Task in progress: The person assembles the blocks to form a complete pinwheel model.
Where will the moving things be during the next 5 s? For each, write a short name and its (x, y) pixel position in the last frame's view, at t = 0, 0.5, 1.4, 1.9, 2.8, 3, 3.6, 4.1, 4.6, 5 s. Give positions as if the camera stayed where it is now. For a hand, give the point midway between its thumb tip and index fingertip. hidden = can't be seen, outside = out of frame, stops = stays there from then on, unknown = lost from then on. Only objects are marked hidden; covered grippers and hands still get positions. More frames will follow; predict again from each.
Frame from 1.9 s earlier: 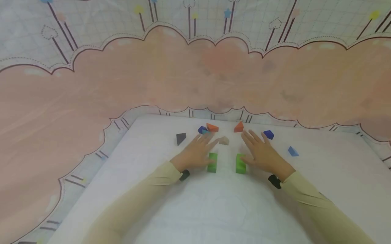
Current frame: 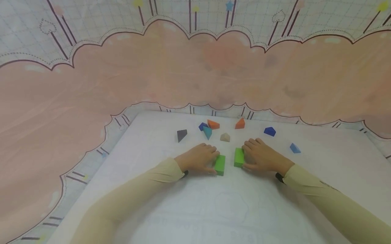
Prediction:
green rectangular block: (220, 165) (225, 168) (232, 169) (229, 171) (228, 171) (228, 173) (228, 175) stops
green rectangular block: (239, 157) (236, 154) (235, 152) (229, 153) (228, 154) (228, 155) stops
left hand: (213, 164) (219, 166) (225, 168) (220, 170) (218, 171) (218, 173) (218, 175) (218, 175) (216, 173) (225, 167)
right hand: (238, 158) (235, 154) (233, 154) (228, 155) (227, 156) (227, 158) (227, 159) (227, 160) (228, 158) (227, 139)

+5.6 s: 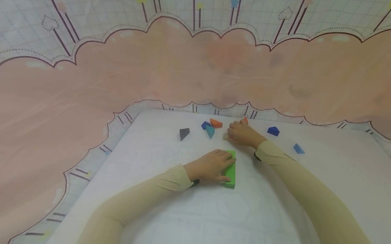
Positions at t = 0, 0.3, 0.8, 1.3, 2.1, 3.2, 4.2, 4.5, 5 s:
beige triangular block: (227, 136) (227, 138) (227, 141) (228, 141) (230, 142) (230, 147) stops
right hand: (225, 137) (225, 139) (224, 142) (227, 143) (226, 143) (226, 149) (226, 149) (226, 148) (236, 136)

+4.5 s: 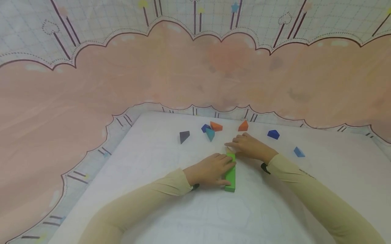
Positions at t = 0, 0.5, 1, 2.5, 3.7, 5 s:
orange triangular block: (243, 126) (243, 126) (242, 127) (237, 143) (236, 150) (236, 150)
right hand: (226, 151) (236, 139) (239, 128) (235, 142) (233, 151) (232, 152)

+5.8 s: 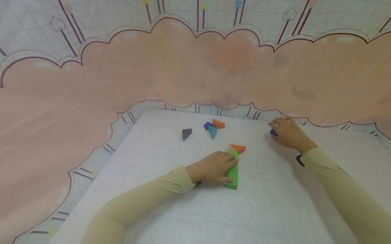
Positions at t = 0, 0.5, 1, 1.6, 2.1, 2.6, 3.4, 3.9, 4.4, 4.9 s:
dark blue triangular block: (274, 132) (276, 132) (270, 133) (254, 136) (249, 138) (249, 137) (237, 140) (235, 141) stops
right hand: (266, 130) (274, 131) (268, 132) (250, 135) (246, 135) (246, 136) (234, 139) (230, 140) stops

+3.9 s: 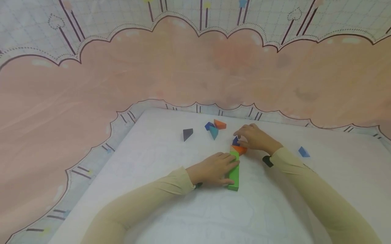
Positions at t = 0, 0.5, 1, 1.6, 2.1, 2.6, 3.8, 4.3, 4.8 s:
right hand: (232, 141) (230, 142) (231, 143) (233, 144) (233, 144) (232, 144) (233, 132) (222, 127) (223, 127)

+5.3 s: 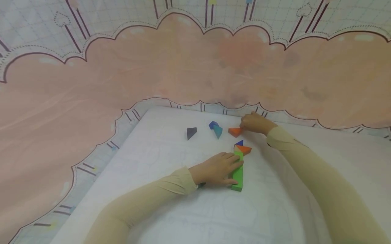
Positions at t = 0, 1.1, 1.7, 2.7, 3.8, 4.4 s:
orange triangular block: (235, 131) (236, 139) stops
right hand: (238, 131) (232, 137) (235, 139) (234, 141) (247, 135) (281, 139)

